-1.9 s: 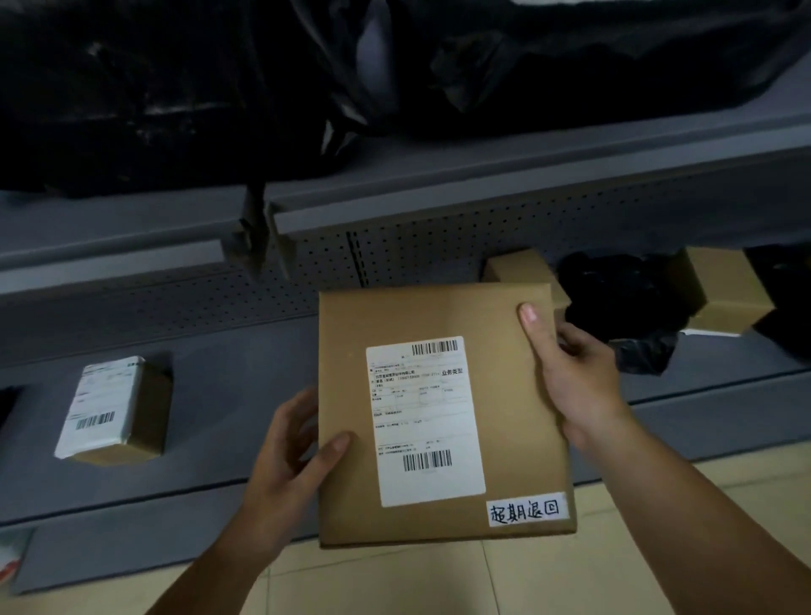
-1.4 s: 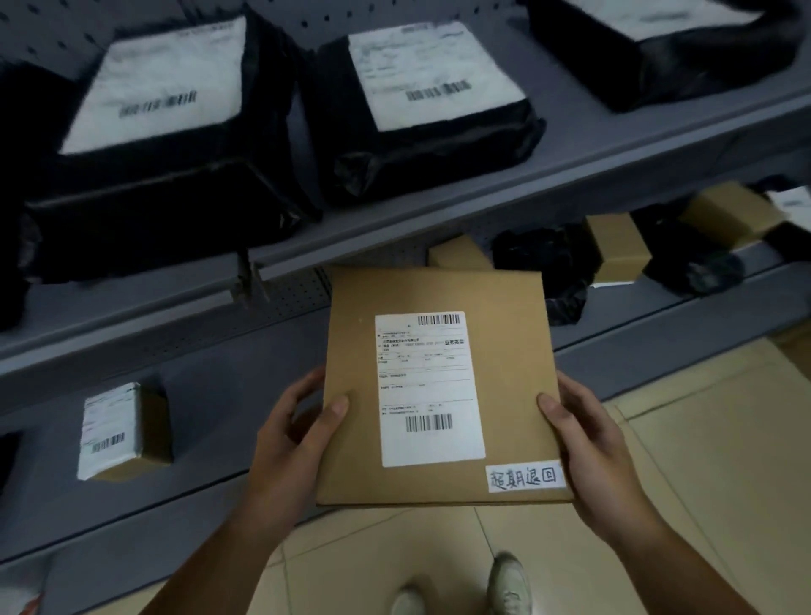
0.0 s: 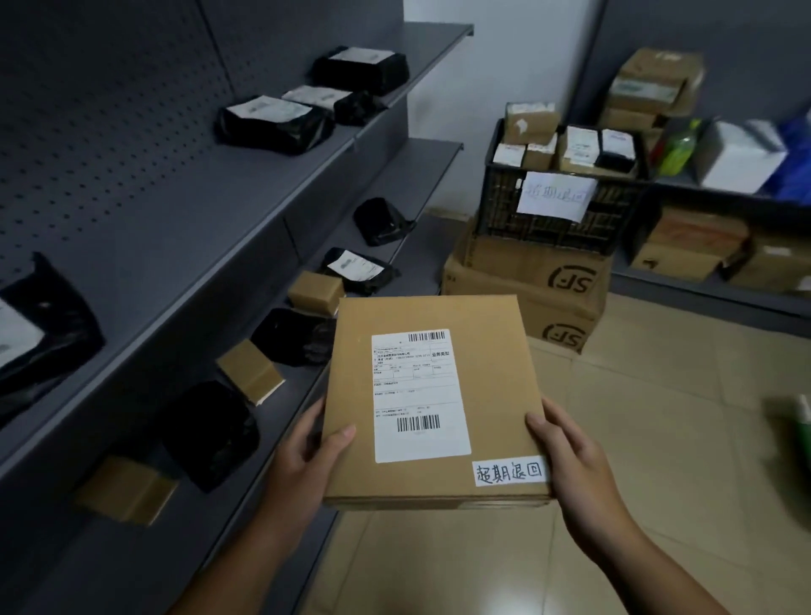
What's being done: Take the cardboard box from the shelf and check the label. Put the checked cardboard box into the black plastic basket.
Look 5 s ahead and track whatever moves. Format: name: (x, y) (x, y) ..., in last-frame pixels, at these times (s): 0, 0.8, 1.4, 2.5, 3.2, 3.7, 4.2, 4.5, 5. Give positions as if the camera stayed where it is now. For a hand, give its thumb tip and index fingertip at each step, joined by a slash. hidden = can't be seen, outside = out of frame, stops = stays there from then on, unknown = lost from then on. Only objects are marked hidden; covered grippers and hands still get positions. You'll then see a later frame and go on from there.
large flat cardboard box: (435, 398) (535, 190) (635, 118) (633, 74) (632, 83) (626, 53) (626, 53) hidden hidden
left hand: (355, 436)/(345, 395) (471, 229)/(467, 211) (570, 157)/(565, 143) (585, 111)/(575, 103) (593, 109)/(578, 107) (596, 93)/(589, 89) (545, 106)/(530, 104) (539, 142)/(517, 144) (583, 209)/(563, 218)
right hand: (533, 418)/(526, 391) (599, 253)/(600, 239) (674, 173)/(672, 172) (659, 118)/(660, 110) (655, 123)/(658, 125) (612, 94)/(619, 81) (550, 103)/(542, 94) (532, 124)/(509, 117) (570, 185)/(533, 182)

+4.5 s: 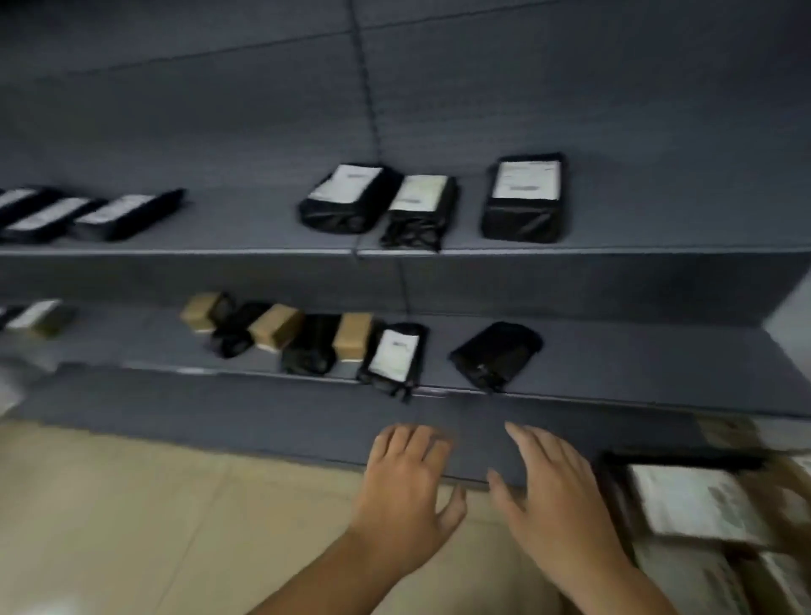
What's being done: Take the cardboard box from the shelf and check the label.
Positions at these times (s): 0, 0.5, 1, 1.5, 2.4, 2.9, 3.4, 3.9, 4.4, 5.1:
small cardboard box with white label: (205, 311) (205, 311) (205, 311) (205, 311) (205, 311) (205, 311) (205, 311) (205, 311) (181, 332) (155, 350)
left hand: (464, 493)/(452, 451) (162, 588)/(152, 547) outside/(7, 583) (16, 538)/(23, 510) (5, 401)/(5, 377) (28, 361)/(38, 351) (118, 338)/(116, 322) (154, 341)/(150, 321) (133, 353)/(132, 327) (105, 339)/(111, 326)
right hand: (489, 461)/(508, 410) (184, 544)/(202, 472) outside/(40, 532) (25, 521)/(55, 467) (25, 370)/(51, 347) (59, 344)/(83, 327) (157, 334)/(173, 319) (167, 325)/(191, 311) (151, 331)/(161, 319) (120, 329)/(127, 326)

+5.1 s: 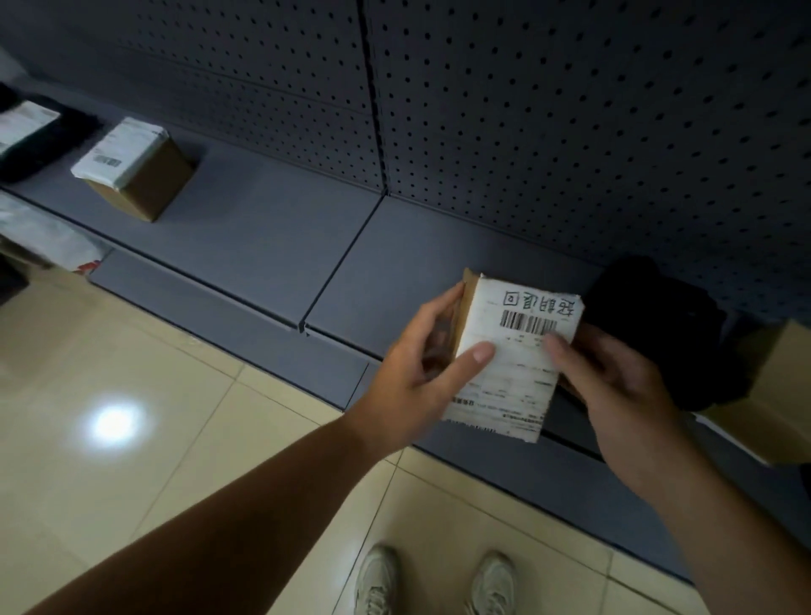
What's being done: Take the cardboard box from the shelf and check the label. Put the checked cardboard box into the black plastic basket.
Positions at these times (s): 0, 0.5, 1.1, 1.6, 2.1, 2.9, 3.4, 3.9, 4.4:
small cardboard box with white label: (513, 355) (540, 446) outside hidden hidden hidden hidden hidden hidden
left hand: (481, 350)/(464, 289) (516, 440)/(491, 345) outside unknown
right hand: (550, 346)/(536, 319) (576, 546)/(607, 432) unknown

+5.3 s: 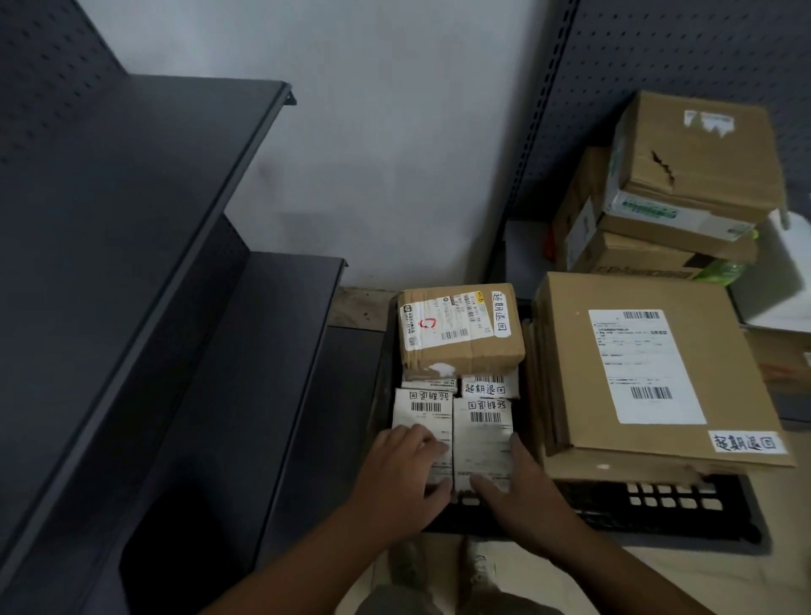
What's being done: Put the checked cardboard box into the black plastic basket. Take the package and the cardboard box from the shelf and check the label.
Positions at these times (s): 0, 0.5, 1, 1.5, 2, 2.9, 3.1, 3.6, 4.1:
small cardboard box with white label: (483, 444) (487, 408) (487, 408) hidden hidden hidden hidden hidden hidden
left hand: (455, 476)/(451, 440) (411, 509)/(394, 481) outside unknown
right hand: (469, 467)/(505, 430) (431, 515)/(432, 456) outside unknown

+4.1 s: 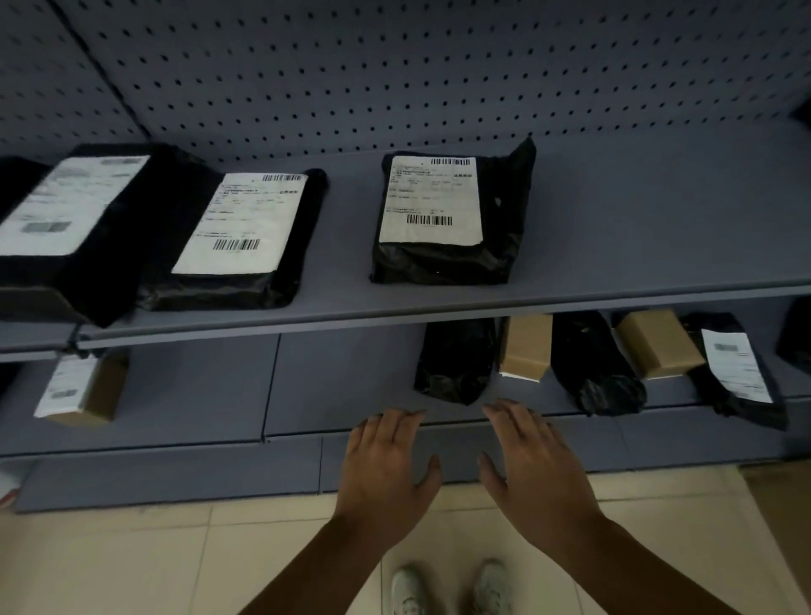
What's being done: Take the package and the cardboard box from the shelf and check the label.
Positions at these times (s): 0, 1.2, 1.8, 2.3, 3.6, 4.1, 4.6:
black plastic package: (455, 360) (455, 360) (455, 360) (451, 357) (437, 400) (458, 423) (544, 455)
left hand: (435, 457)/(420, 416) (435, 436)/(420, 391) (451, 389)/(427, 348) (440, 386)/(417, 358) (412, 429)/(407, 406) (423, 446)/(423, 422) (497, 458)/(489, 441)
right hand: (482, 460)/(491, 417) (485, 440)/(491, 399) (467, 389)/(478, 349) (452, 406)/(462, 360) (441, 370)/(438, 367) (484, 446)/(490, 432) (581, 542)/(579, 492)

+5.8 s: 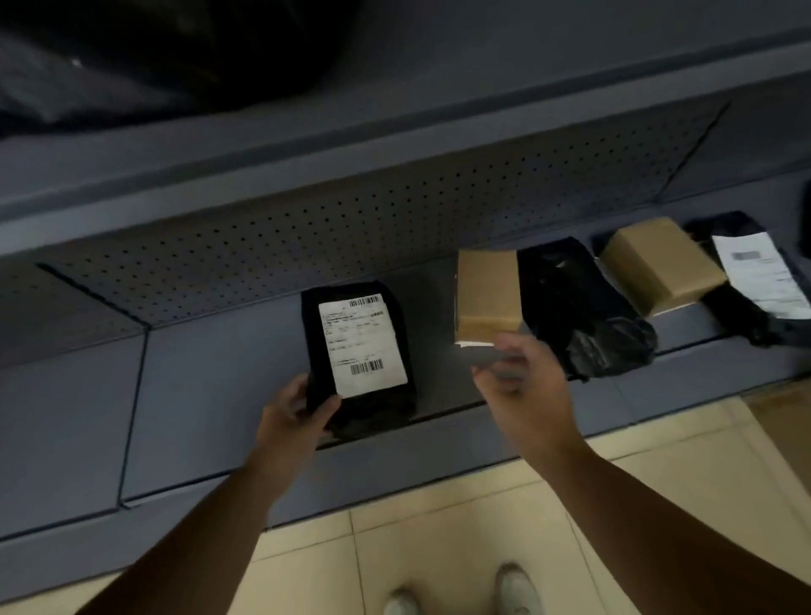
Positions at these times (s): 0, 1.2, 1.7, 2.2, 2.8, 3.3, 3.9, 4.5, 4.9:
small cardboard box with white label: (488, 297) (488, 320) (506, 363) (550, 389) outside hidden hidden hidden outside
left hand: (337, 401)/(327, 376) (476, 365)/(450, 302) (493, 372)/(461, 330) (526, 384)/(496, 353) outside unknown
right hand: (474, 370)/(489, 339) (508, 356)/(520, 302) (530, 352)/(530, 339) (585, 427)/(581, 347) unknown

